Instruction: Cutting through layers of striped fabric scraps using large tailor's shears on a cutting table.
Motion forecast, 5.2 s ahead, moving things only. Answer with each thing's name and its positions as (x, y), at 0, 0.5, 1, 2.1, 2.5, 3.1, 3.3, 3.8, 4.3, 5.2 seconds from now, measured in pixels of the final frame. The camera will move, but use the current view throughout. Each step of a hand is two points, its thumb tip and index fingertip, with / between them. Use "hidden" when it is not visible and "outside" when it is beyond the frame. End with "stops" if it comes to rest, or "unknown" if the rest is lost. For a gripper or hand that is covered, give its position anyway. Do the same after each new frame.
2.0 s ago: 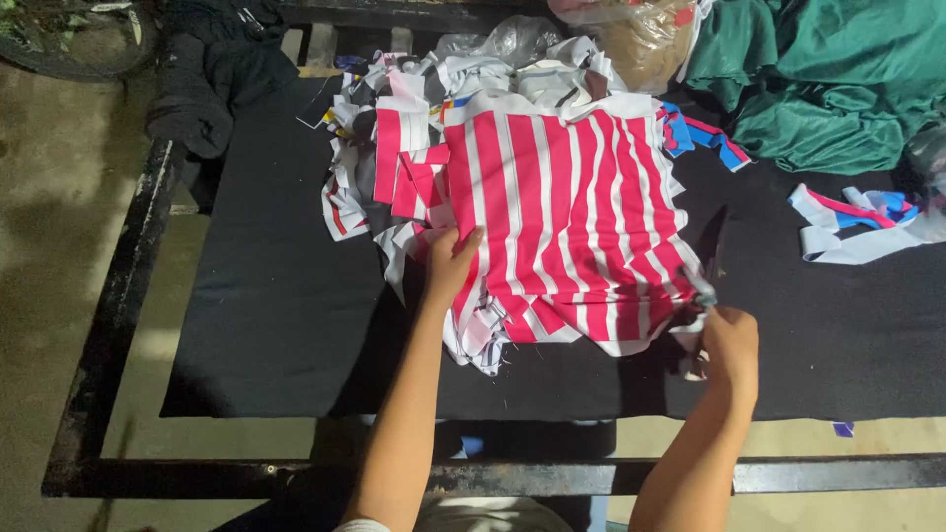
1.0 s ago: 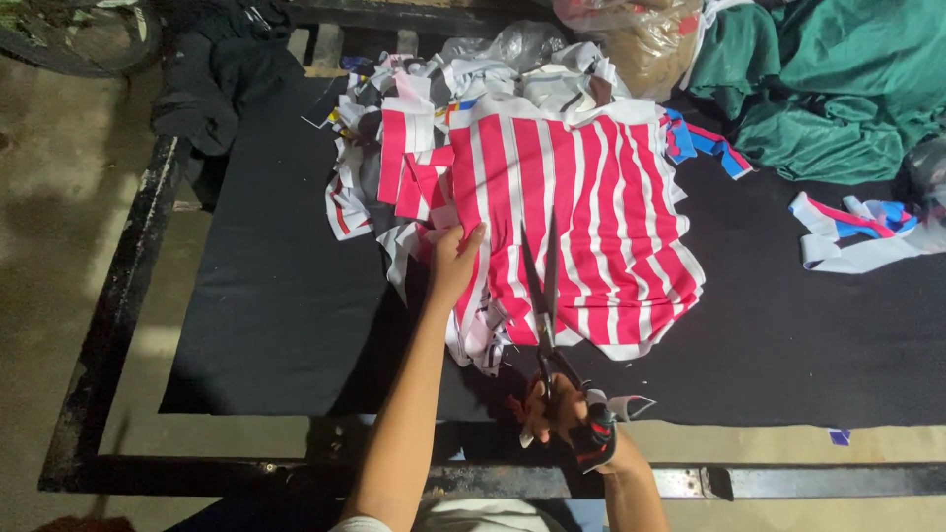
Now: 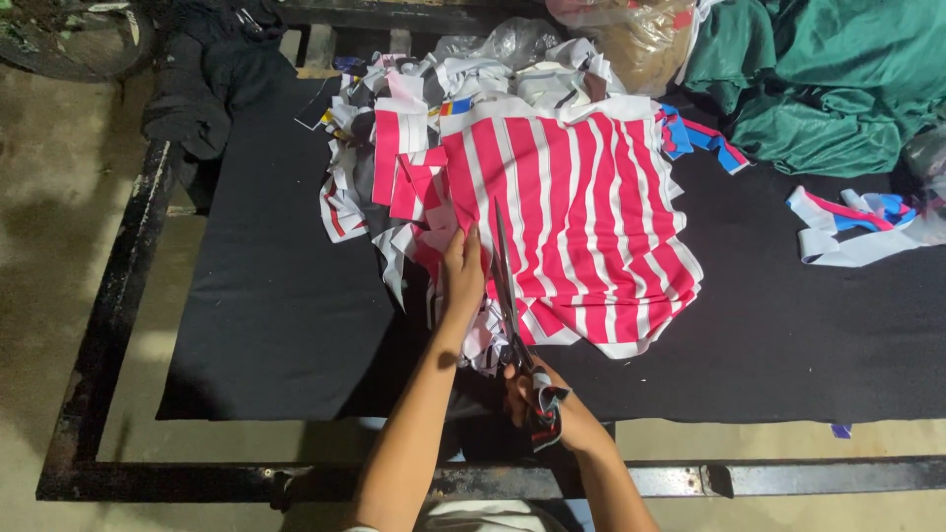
large tailor's shears: (513, 325) (508, 302) stops
left hand: (473, 231)/(485, 239) (476, 230)/(473, 221) (486, 228)/(461, 218) (482, 237)/(484, 229) stops
right hand: (516, 384)/(508, 378) (504, 366)/(499, 354) (501, 359)/(496, 355) (504, 355)/(496, 353) (514, 351)/(502, 358) (512, 357)/(506, 356) (513, 357)/(508, 355) (516, 358)/(514, 352) (509, 351)/(512, 361) (506, 358)/(512, 371)

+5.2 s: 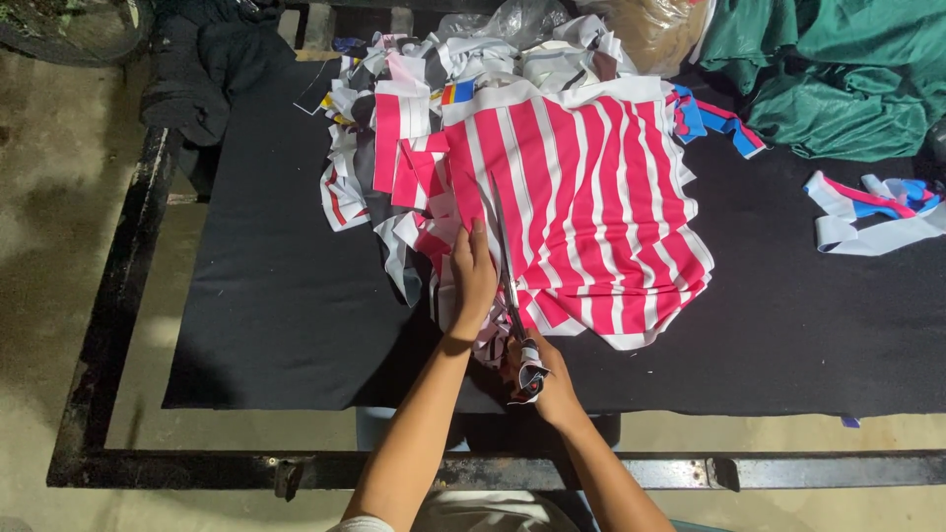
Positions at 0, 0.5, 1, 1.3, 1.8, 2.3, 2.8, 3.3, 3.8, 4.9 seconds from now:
large tailor's shears: (511, 293) (511, 292) (512, 291) (512, 291) (513, 293) (513, 293) (514, 295) (513, 296) (514, 296) (601, 407)
left hand: (483, 225)/(488, 219) (483, 227)/(489, 219) (484, 226)/(491, 221) (482, 227)/(488, 223) (479, 229)/(486, 225) (478, 229)/(484, 224) (479, 227)/(485, 223) (478, 228)/(482, 224) (479, 228)/(484, 224) (475, 227)/(460, 224)
right hand: (509, 350)/(515, 364) (506, 347)/(512, 364) (508, 345)/(516, 365) (510, 344)/(516, 362) (510, 346)/(514, 361) (512, 346)/(516, 362) (509, 345)/(516, 365) (511, 345)/(516, 365) (512, 350)/(516, 366) (598, 439)/(594, 437)

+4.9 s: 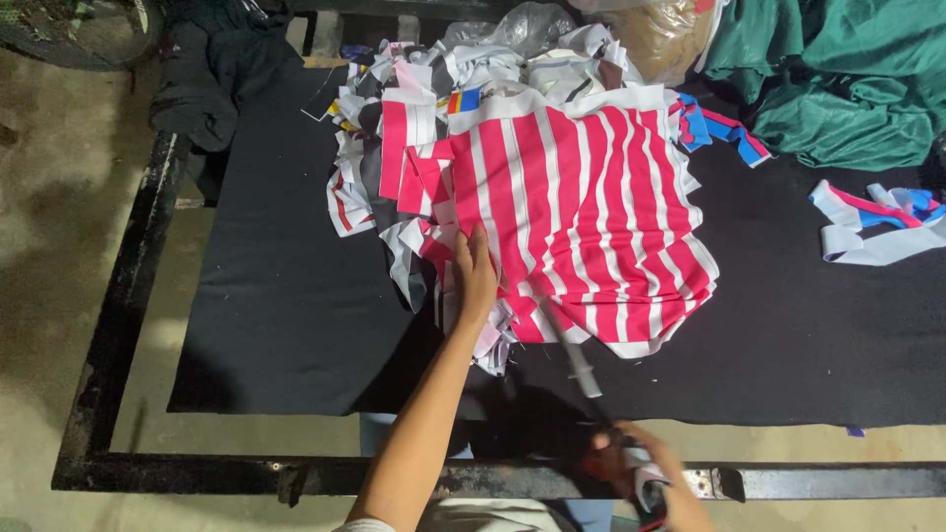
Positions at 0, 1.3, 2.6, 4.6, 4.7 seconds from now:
large tailor's shears: (603, 414) (762, 310) stops
pink and white striped fabric: (579, 220) (573, 218) (560, 284) (597, 149) (574, 207)
left hand: (479, 233)/(463, 230) (452, 221)/(448, 215) (487, 262)/(483, 253) (459, 238)/(462, 229) (456, 290)/(457, 272)
right hand: (600, 446)/(596, 443) (597, 286)/(618, 246) (621, 306)/(614, 286) (714, 210)/(709, 192) (704, 252)/(704, 250)

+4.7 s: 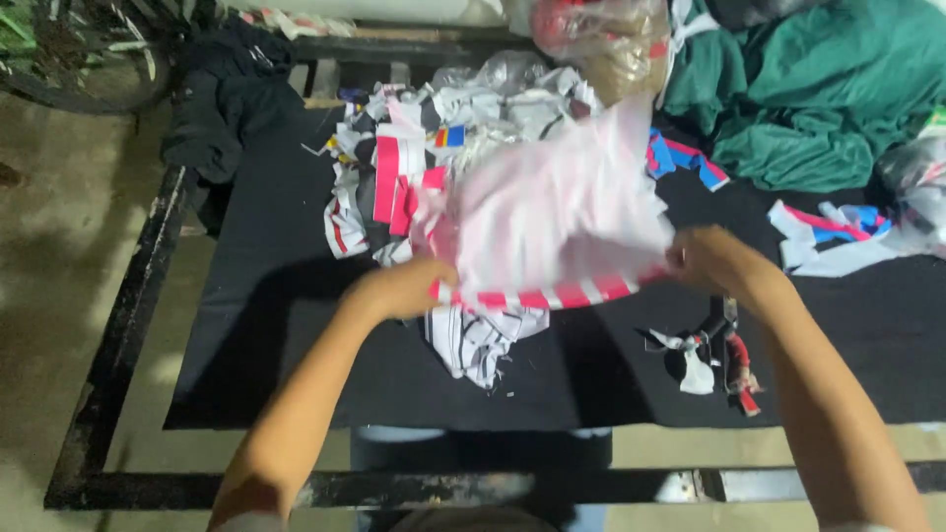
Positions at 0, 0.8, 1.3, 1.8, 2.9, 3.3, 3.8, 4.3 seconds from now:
pink and white striped fabric: (550, 225) (593, 245) (561, 198) (558, 208) (559, 216) stops
left hand: (444, 301)/(445, 285) (466, 192)/(468, 168) (453, 168)/(406, 125) (453, 222)/(443, 220) (465, 247)/(462, 244) (475, 250)/(466, 265) (483, 273)/(478, 217) (466, 298)/(457, 254)
right hand: (671, 263)/(672, 262) (723, 154)/(714, 148) (634, 138)/(666, 98) (604, 271)/(612, 247) (695, 324)/(720, 335) (692, 338)/(721, 338) stops

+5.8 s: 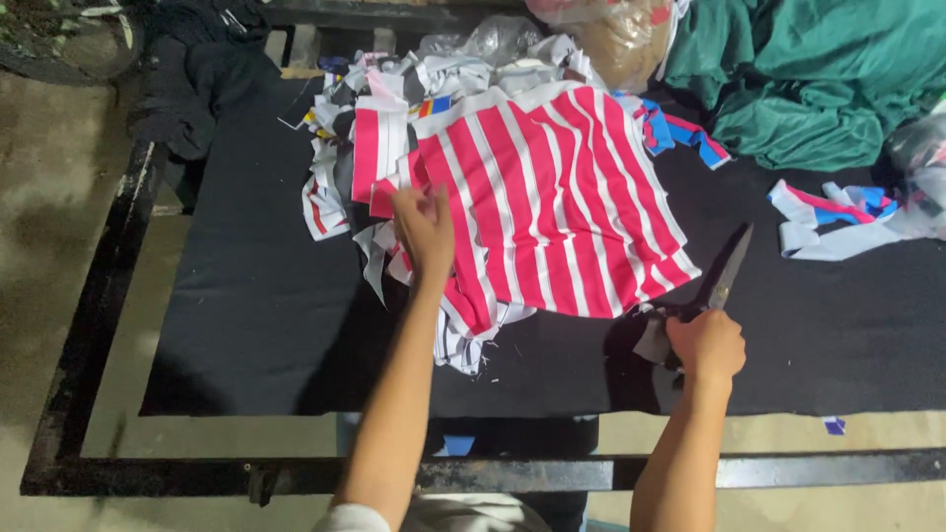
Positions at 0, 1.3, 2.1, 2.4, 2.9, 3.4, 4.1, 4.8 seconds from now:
large tailor's shears: (715, 300) (484, 283) (510, 284) (520, 296) (504, 312) (498, 304) (490, 300) (491, 294)
left hand: (446, 186)/(420, 190) (449, 201)/(452, 194) (451, 198)/(447, 192) (439, 195)/(438, 210) (435, 192)/(433, 192) (443, 200)/(440, 199) (447, 208)/(449, 207) (446, 209)/(453, 203)
right hand: (676, 328)/(701, 333) (527, 335)/(499, 322) (543, 345)/(500, 330) (534, 350)/(501, 342) (517, 368)/(505, 356) (502, 354)/(498, 359) (489, 346)/(488, 349) (490, 336)/(488, 339)

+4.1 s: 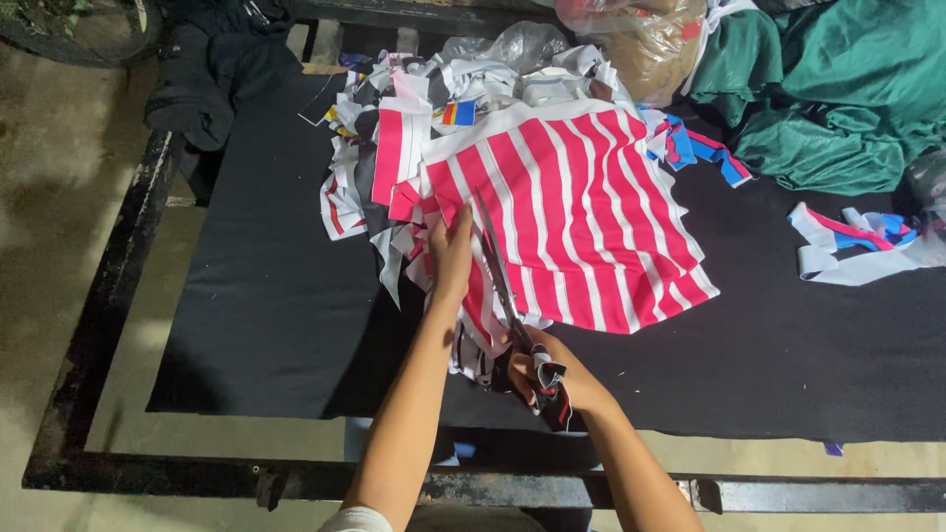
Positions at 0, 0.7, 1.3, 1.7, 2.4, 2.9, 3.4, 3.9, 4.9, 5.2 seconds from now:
left hand: (466, 215)/(466, 214) (466, 217)/(471, 210) (459, 218)/(463, 207) (456, 224)/(465, 221) (464, 229)/(474, 227) (468, 227)/(476, 234) (465, 217)/(476, 240) (465, 226)/(475, 225) stops
right hand: (505, 359)/(504, 362) (505, 349)/(503, 351) (508, 350)/(510, 351) (503, 357)/(505, 356) (506, 345)/(500, 344) (507, 349)/(504, 344) (510, 351)/(497, 337) (502, 346)/(502, 344) stops

